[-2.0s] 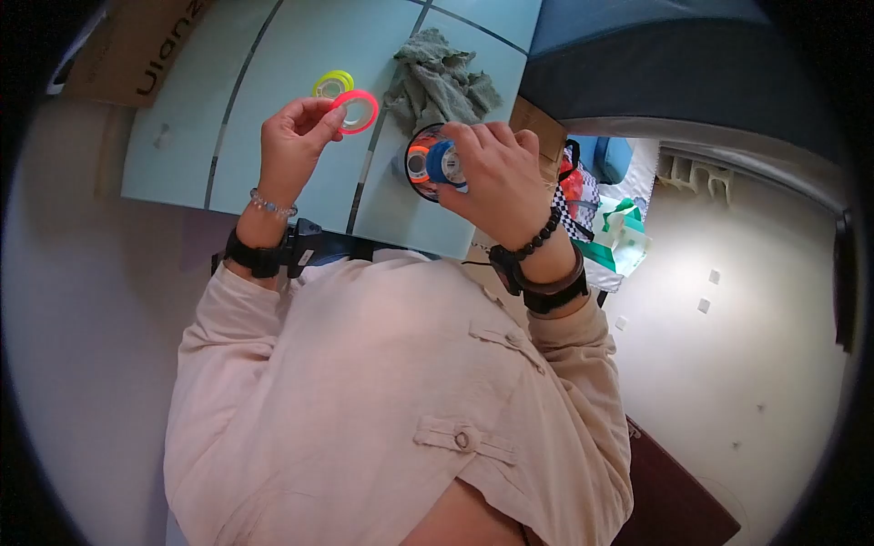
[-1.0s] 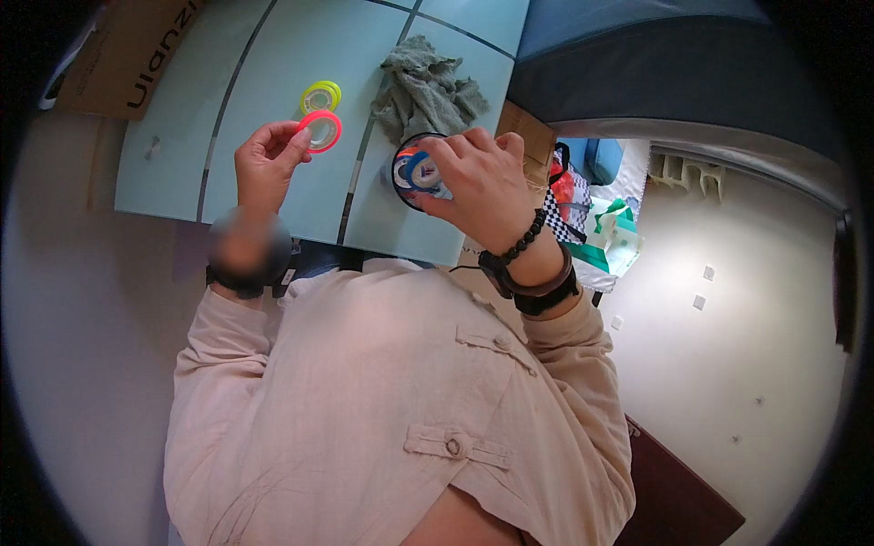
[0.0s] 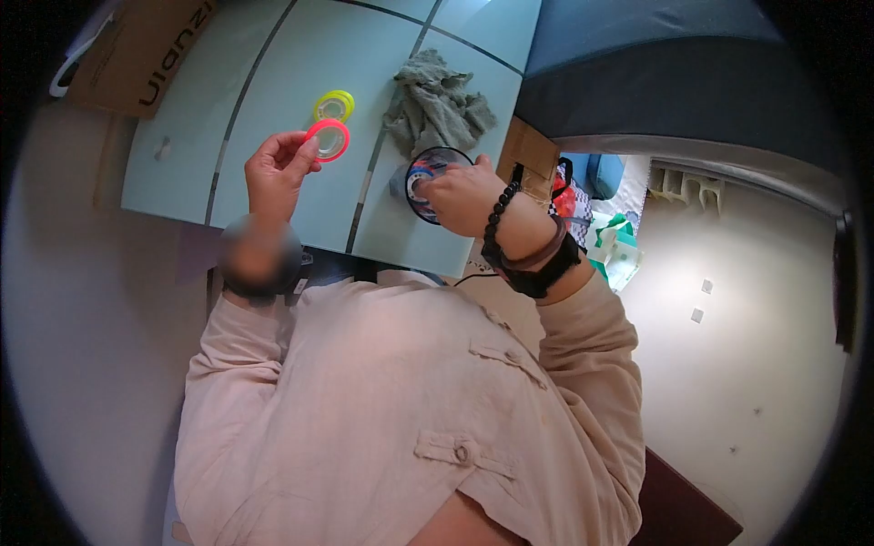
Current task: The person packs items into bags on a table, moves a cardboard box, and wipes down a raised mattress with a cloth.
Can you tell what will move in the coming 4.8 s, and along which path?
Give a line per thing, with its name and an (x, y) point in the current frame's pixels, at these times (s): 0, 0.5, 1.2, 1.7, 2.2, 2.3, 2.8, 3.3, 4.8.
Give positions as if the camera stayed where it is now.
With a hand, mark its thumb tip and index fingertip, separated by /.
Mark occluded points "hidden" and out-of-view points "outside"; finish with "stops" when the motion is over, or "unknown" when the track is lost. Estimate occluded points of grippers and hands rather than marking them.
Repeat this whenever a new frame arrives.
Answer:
blue tape roll: (422, 183) (411, 183) (392, 188) (418, 183) (393, 184) (393, 184) (412, 179) stops
pink tape roll: (328, 141) (357, 195) (421, 267) (423, 266) (364, 205) (357, 186) (353, 191) (347, 189) (455, 178)
left hand: (315, 140)/(311, 136) (337, 179)/(336, 166) (392, 253)/(421, 211) (392, 249)/(420, 211) (324, 203)/(338, 184) (318, 188)/(329, 168) (343, 188)/(348, 172) (335, 184)/(341, 171) (320, 105)/(320, 87)
right hand: (452, 203)/(433, 199) (453, 196)/(447, 197) (424, 201)/(420, 201) (445, 200)/(439, 201) (441, 183)/(427, 179) (447, 179)/(433, 175) (440, 197)/(421, 194) (442, 204)/(437, 205) (487, 193)/(489, 185)

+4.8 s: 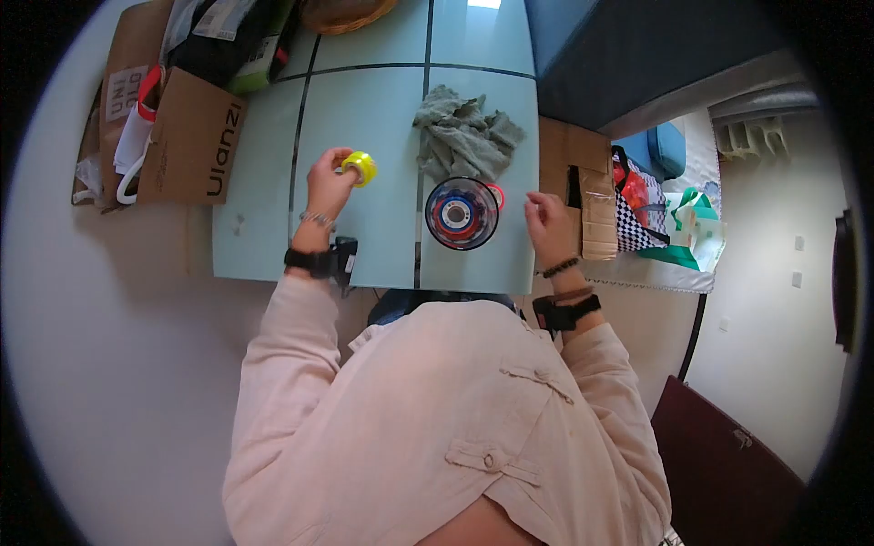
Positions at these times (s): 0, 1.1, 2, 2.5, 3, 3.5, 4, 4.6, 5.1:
yellow tape roll: (358, 169) (475, 304) (470, 215) stops
left hand: (356, 167)/(351, 151) (448, 322)/(466, 239) (478, 233)/(483, 192) (474, 228)/(475, 198) (471, 228)/(473, 199) (472, 236)/(482, 196) (467, 237)/(481, 200) (474, 235)/(476, 190) (473, 220)/(470, 199)
right hand: (528, 205)/(529, 197) (461, 328)/(483, 282) (560, 286)/(592, 242) (568, 279)/(581, 253) (567, 276)/(572, 254) (556, 277)/(554, 262) (552, 283)/(551, 265) (545, 281)/(543, 262) (551, 277)/(546, 259)

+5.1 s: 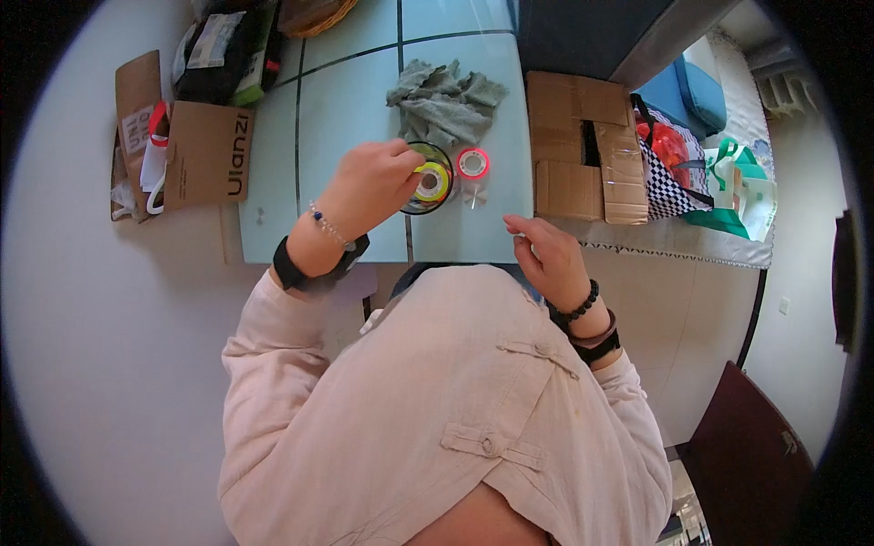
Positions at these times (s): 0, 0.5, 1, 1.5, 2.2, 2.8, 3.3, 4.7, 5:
pink tape roll: (472, 164) (472, 164) (472, 164) (472, 164) (437, 172) (392, 184) (389, 189) hidden (286, 100)
clear plastic cup with dark rim: (425, 179) (425, 179) (425, 179) (425, 179) (425, 179) (425, 179) (425, 179) (411, 171) (291, 97)
gray-green cloth: (444, 101) (444, 101) (444, 101) (444, 101) (444, 101) (444, 101) (444, 101) (437, 98) (407, 120)
left hand: (421, 186)/(416, 165) (411, 245)/(419, 200) (398, 219)/(400, 197) (405, 219)/(417, 198) (358, 218)/(364, 202) (341, 202)/(336, 190) (346, 202)/(344, 191) (425, 196)/(378, 146) (305, 96)/(265, 95)
right hand: (525, 240)/(513, 220) (525, 237)/(514, 216) (549, 233)/(544, 212) (520, 199)/(515, 180) (472, 183)/(467, 155) (407, 191)/(376, 150) (418, 181)/(397, 156) (449, 135)/(429, 113) (404, 165)/(388, 132)

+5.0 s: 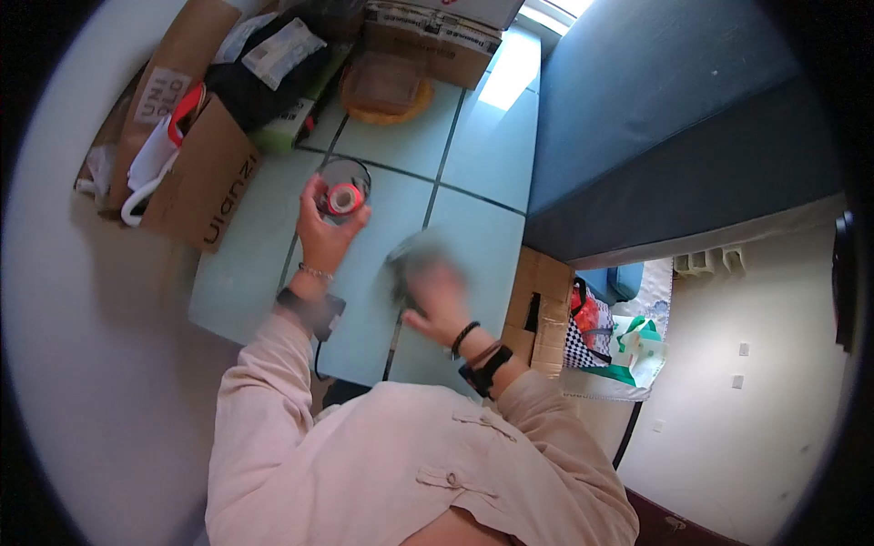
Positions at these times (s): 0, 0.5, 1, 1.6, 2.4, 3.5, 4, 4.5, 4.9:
pink tape roll: (343, 199) (326, 128) (337, 125) stops
clear plastic cup with dark rim: (341, 192) (327, 126) (334, 127) stops
gray-green cloth: (423, 266) (484, 169) (484, 249) (458, 275) (685, 294) (738, 238) (707, 251) (680, 263) (671, 254)
left hand: (368, 211)/(325, 178) (349, 128)/(305, 109) (357, 135)/(314, 106) (401, 334)/(377, 309) (428, 348)/(404, 328) (421, 349)/(403, 333) (415, 347)/(393, 335) stops
right hand: (413, 311)/(411, 276) (460, 187)/(487, 167) (476, 291)/(482, 273) (459, 319)/(462, 304) (670, 304)/(679, 295) (713, 228)/(724, 223) (697, 228)/(688, 219) (669, 241)/(689, 243) (665, 243)/(655, 237)

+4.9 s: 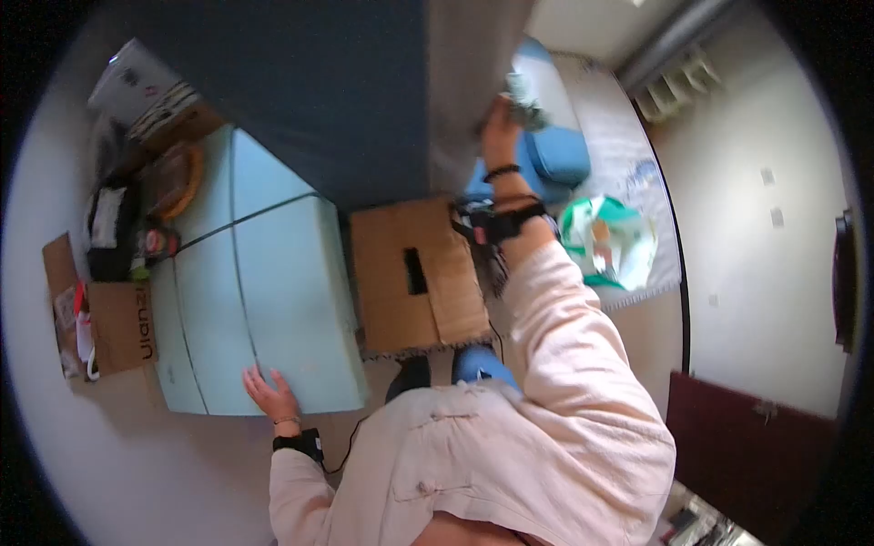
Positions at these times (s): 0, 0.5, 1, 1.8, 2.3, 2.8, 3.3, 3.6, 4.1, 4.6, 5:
gray-green cloth: (520, 104) (509, 269) (458, 287) (384, 313) (493, 310) (495, 292) (490, 313) stops
gray-green cloth: hidden (490, 230) (490, 230) (493, 232) (515, 256) (617, 242) (609, 255) (609, 255) hidden hidden hidden
black-and-white checkered tote bag: (481, 246) (481, 246) (481, 246) (481, 246) (481, 246) (499, 252) (510, 252) (543, 281) (437, 296) (238, 347) (247, 367)
filled red plastic bag: (521, 235) (521, 235) (521, 235) (521, 235) (521, 235) (521, 235) (525, 242) (560, 258) (442, 340) (209, 360) (219, 369)
left hand: (272, 371)/(253, 365) (311, 384)/(294, 379) (473, 283)/(464, 267) (397, 309)/(377, 301) (506, 294)/(502, 285) (496, 249)/(465, 254) (502, 257)/(497, 267) (538, 267)/(532, 280) (376, 437)/(378, 444) (186, 392)/(190, 392) outside
right hand: (500, 96)/(492, 97) (521, 271)/(515, 270) (526, 306)/(521, 278) (527, 253)/(522, 244) (562, 253)/(560, 249) (629, 256)/(626, 253) (550, 284)/(549, 296) (597, 293)/(595, 303) (534, 407)/(528, 407) (286, 418)/(285, 412) (304, 434)/(290, 422)

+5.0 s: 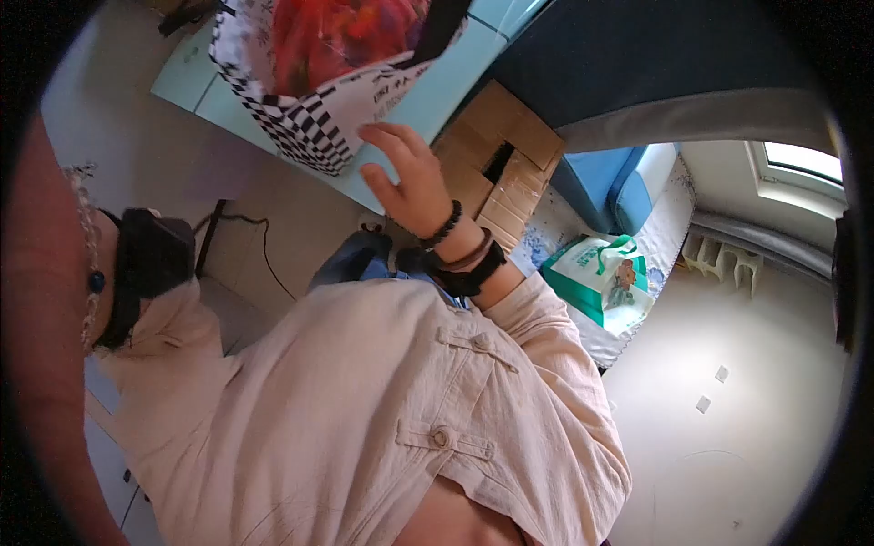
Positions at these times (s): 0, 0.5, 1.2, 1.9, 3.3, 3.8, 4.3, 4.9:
gray-green cloth: (492, 249) (492, 249) (501, 234) (419, 129) hidden (412, 155) (484, 148) hidden
black-and-white checkered tote bag: (335, 75) (335, 75) (335, 75) (345, 19) hidden (339, 38) stops
filled red plastic bag: (341, 38) (341, 38) (341, 38) (341, 38) hidden hidden (171, 32) (215, 33)
left hand: outside (638, 488)/(669, 433) (451, 165)/(439, 132) (386, 112)/(385, 107) unknown
right hand: (365, 165)/(365, 140) (577, 269)/(571, 265) (483, 253)/(491, 244) (436, 153)/(418, 127) unknown

